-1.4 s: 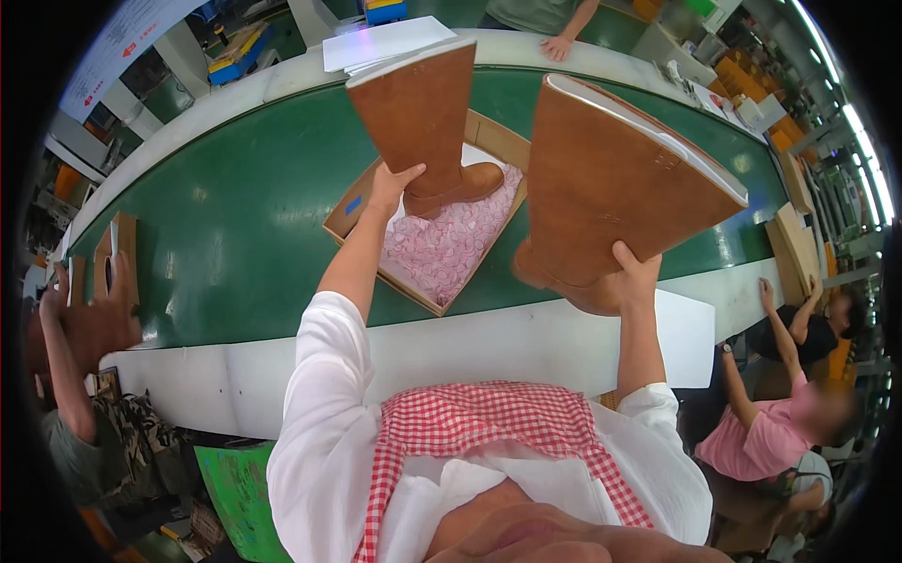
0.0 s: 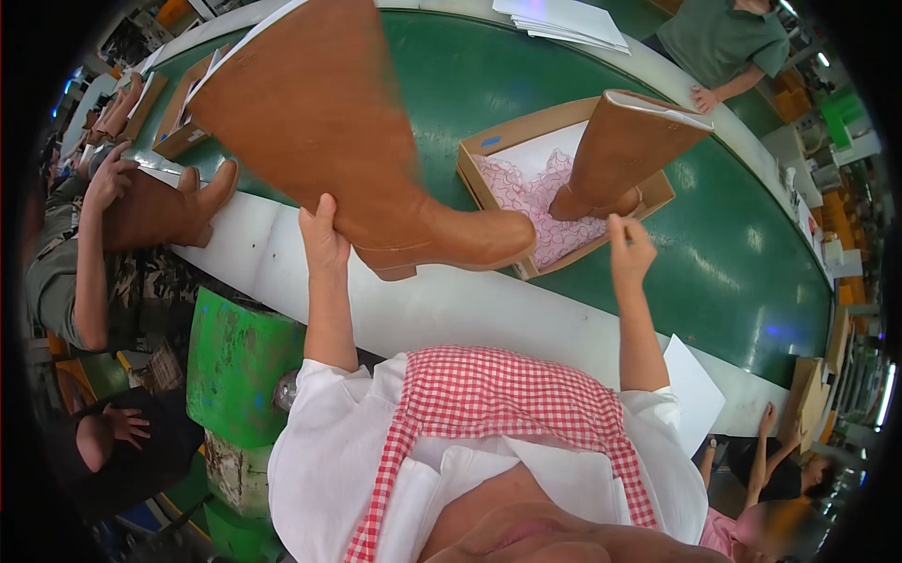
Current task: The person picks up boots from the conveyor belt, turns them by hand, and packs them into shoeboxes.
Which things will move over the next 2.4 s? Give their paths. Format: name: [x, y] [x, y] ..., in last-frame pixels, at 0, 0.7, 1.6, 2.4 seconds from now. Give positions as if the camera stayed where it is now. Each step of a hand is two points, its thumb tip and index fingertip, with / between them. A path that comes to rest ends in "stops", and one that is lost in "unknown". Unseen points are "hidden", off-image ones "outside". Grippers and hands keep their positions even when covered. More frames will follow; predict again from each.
tall brown leather boot: [345, 148] [498, 205] [502, 243] [461, 246]
left hand: [325, 193]/[325, 167] [475, 273]/[454, 237] [441, 278]/[451, 254] [407, 251]/[409, 227]
right hand: [613, 220]/[615, 221] [509, 274]/[521, 246] [480, 324]/[520, 267] [476, 309]/[495, 272]

